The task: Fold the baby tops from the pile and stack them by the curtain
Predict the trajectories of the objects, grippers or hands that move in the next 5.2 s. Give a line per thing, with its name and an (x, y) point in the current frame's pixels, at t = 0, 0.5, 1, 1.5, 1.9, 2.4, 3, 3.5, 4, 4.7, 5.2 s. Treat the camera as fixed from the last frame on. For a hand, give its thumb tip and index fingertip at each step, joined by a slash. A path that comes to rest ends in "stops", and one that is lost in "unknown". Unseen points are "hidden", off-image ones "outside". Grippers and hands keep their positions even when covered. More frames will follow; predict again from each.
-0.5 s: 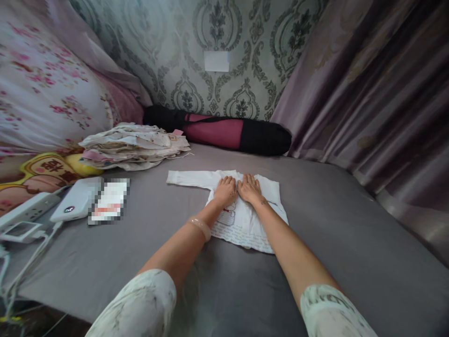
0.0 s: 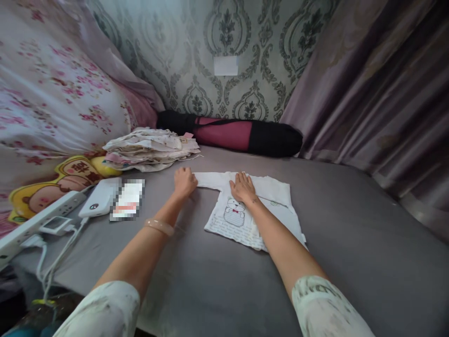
left hand: (193, 175)/(191, 171) (188, 176)/(181, 177) (183, 171)/(181, 169) (195, 158)/(194, 156) (230, 156)/(228, 157) (252, 157)/(253, 165) (231, 184)/(233, 176) (233, 185)/(233, 178) (249, 185)/(251, 178) (252, 189)/(250, 179) (251, 187)/(244, 176)
right hand: (231, 181)/(238, 174) (229, 179)/(229, 174) (219, 180)/(226, 173) (227, 172)/(230, 170) (272, 181)/(262, 179) (274, 181)/(262, 180) (267, 187)/(265, 183) (272, 193)/(273, 189) (252, 188)/(251, 178) (257, 187)/(256, 178) (260, 183)/(261, 177)

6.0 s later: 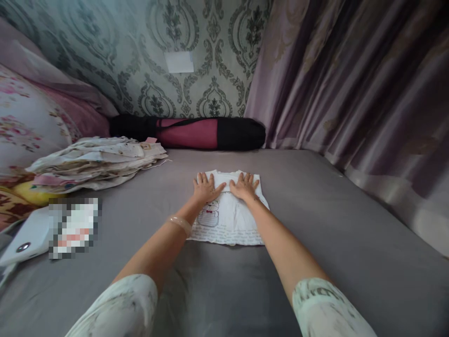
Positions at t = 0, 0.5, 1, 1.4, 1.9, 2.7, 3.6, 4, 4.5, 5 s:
white baby top with bear print: (227, 206) (227, 206) (227, 206) (227, 206) (227, 206) (227, 206) (229, 207) (229, 206) (230, 203) (229, 189)
left hand: (224, 183)/(211, 173) (224, 190)/(225, 179) (226, 197)/(228, 184) (223, 205)/(224, 189) (208, 224)/(211, 207) (223, 266)/(230, 242) unknown
right hand: (232, 180)/(243, 173) (235, 188)/(231, 179) (232, 197)/(229, 183) (235, 204)/(233, 188) (248, 221)/(244, 206) (230, 273)/(227, 241) (285, 245)/(262, 243) (273, 235)/(261, 229) (271, 230)/(254, 222) (264, 192)/(254, 186)

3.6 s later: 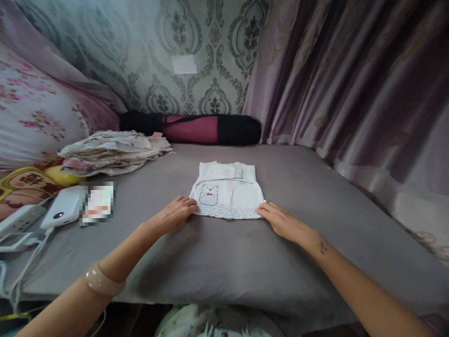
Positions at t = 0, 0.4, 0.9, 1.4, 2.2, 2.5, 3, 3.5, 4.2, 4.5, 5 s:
white baby top with bear print: (227, 191) (228, 191) (228, 187) (227, 175) stops
right hand: (273, 218)/(254, 218) (264, 212)/(254, 208) (263, 208)/(248, 201) (258, 177)/(249, 172) (253, 166)/(252, 163) (256, 166)/(259, 164) (252, 163)/(251, 160) (227, 172)/(225, 165) (235, 170)/(240, 165) (243, 172)/(246, 166) (247, 172)/(251, 166)

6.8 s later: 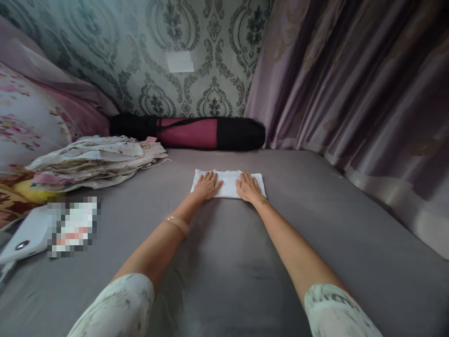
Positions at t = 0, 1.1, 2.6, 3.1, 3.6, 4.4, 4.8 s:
left hand: (222, 182)/(217, 174) (222, 180)/(219, 174) (199, 184)/(197, 177) (190, 184)/(193, 181) (190, 184)/(193, 181) (189, 180)/(191, 175) (197, 186)/(198, 177)
right hand: (237, 181)/(242, 174) (226, 180)/(228, 173) (213, 180)/(216, 171) (211, 181)/(215, 172) (198, 181)/(201, 173) (192, 182)/(194, 173) (205, 177)/(205, 169)

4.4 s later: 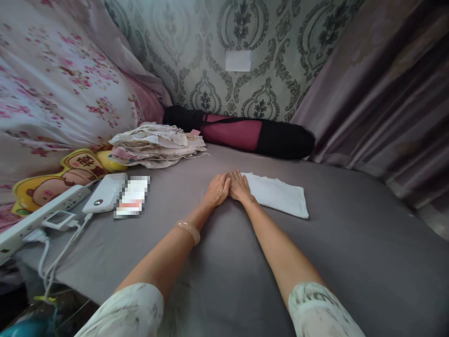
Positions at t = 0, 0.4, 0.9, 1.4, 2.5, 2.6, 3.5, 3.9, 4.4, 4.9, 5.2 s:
left hand: (229, 179)/(230, 175) (236, 187)/(237, 178) (239, 192)/(240, 183) (239, 193)/(242, 185) (240, 195)/(242, 187) (240, 195)/(242, 187) (239, 196)/(243, 187) (244, 185)/(245, 178) (243, 177)/(243, 177) stops
right hand: (230, 182)/(231, 173) (243, 179)/(243, 171) (246, 185)/(246, 177) (262, 186)/(264, 179) (273, 189)/(276, 182) (276, 189)/(279, 183) (288, 195)/(294, 188) (289, 193)/(292, 188) (293, 192)/(290, 188) (288, 186)/(289, 184) (295, 192)/(289, 187)

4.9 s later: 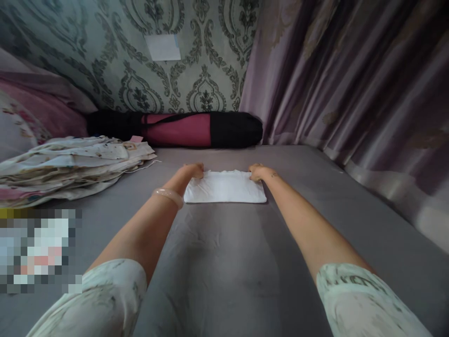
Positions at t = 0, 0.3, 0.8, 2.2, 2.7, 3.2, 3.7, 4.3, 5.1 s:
white baby top with bear print: (226, 187) (226, 186) (226, 184) (226, 208) stops
left hand: (199, 177)/(203, 174) (199, 176)/(203, 173) (196, 170)/(198, 172) (207, 206)/(211, 198) (224, 203)/(226, 191) (223, 202)/(217, 190) (210, 202)/(205, 189) (208, 198)/(204, 186) (217, 199)/(214, 188)
right hand: (248, 173)/(248, 171) (252, 178)/(248, 174) (261, 176)/(257, 174) (249, 209)/(238, 202) (228, 201)/(226, 189) (232, 198)/(236, 188) (245, 199)/(248, 188) (246, 197)/(248, 185) (238, 198)/(240, 187)

